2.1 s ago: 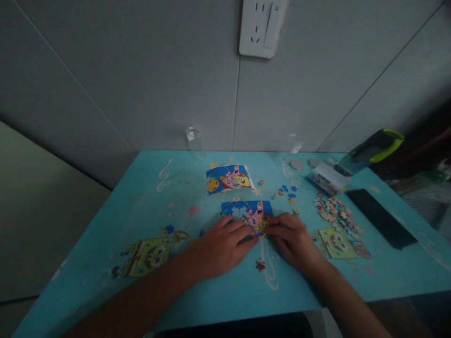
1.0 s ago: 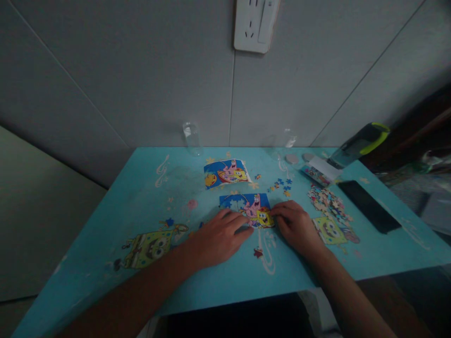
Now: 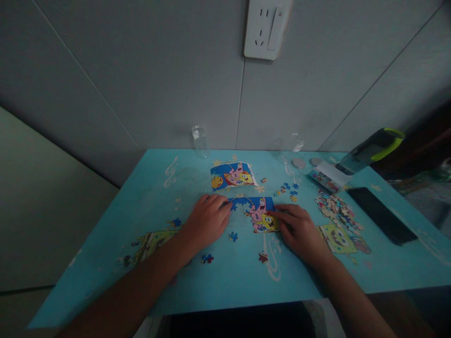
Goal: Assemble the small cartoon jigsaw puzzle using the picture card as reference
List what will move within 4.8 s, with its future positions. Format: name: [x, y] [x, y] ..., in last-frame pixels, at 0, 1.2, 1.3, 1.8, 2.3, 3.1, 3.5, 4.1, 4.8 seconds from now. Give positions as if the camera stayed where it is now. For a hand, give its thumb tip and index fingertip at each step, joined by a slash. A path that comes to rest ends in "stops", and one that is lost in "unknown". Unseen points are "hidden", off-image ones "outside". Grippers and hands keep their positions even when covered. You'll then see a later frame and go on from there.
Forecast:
right hand: [281, 222]/[269, 213] [279, 223]/[269, 213] [280, 223]/[269, 213] [280, 227]/[270, 214] [280, 231]/[271, 215] [279, 222]/[271, 214] stops

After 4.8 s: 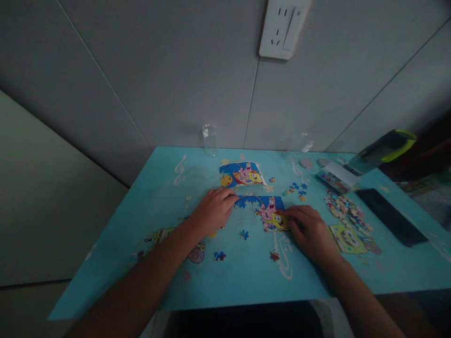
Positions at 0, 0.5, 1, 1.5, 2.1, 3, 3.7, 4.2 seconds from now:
right hand: [292, 219]/[283, 216] [300, 216]/[292, 215] [300, 216]/[293, 216] [299, 217]/[292, 216] [298, 217]/[292, 216] [297, 217]/[291, 217] [288, 223]/[277, 215] [284, 223]/[276, 213]

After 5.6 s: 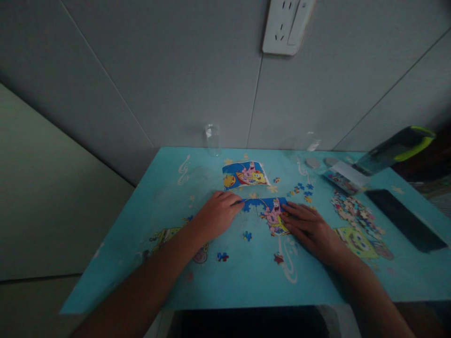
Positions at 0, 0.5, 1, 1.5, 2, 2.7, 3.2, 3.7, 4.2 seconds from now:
left hand: [237, 209]/[245, 207] [236, 209]/[245, 207] [236, 210]/[246, 206] [237, 211]/[246, 207] [234, 205]/[247, 202] [204, 180]/[212, 177] [206, 182]/[213, 180] [215, 190]/[222, 189] [220, 195]/[226, 194]
right hand: [291, 226]/[279, 217] [289, 227]/[280, 218] [253, 239]/[250, 232] [250, 236]/[254, 233] [252, 235]/[250, 229] [255, 237]/[250, 234] [261, 228]/[256, 226] stops

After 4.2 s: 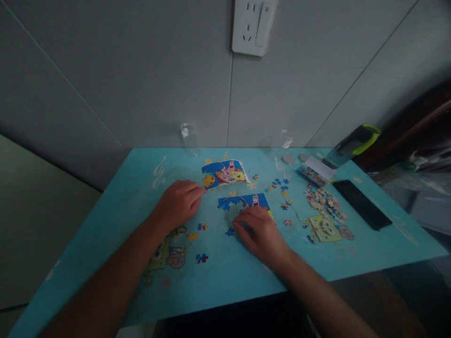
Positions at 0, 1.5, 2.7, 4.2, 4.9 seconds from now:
small blue jigsaw piece: [285, 188] [283, 187] [256, 211] [249, 220] [250, 224]
left hand: [199, 195]/[206, 194] [200, 198]/[207, 198] [221, 214]/[226, 213] [240, 238]/[246, 234] [242, 240]/[252, 232]
right hand: [237, 226]/[233, 226] [284, 188]/[287, 187] [258, 213]/[253, 214] [256, 218]/[253, 218] [256, 218]/[252, 218]

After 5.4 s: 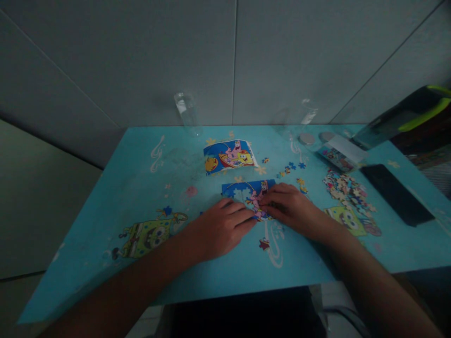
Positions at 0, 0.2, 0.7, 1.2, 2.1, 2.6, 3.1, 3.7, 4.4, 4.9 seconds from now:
small blue jigsaw piece: [256, 215] [257, 215] [256, 215] [255, 215] [244, 198] [243, 193] [250, 192] stops
left hand: [246, 230]/[260, 222] [247, 230]/[260, 222] [252, 227]/[255, 223] [252, 227]/[258, 223] [237, 200]/[247, 197] [239, 195]/[247, 192] [249, 193]/[256, 192] [249, 195]/[256, 194] [245, 198]/[250, 195] [245, 206]/[253, 198]

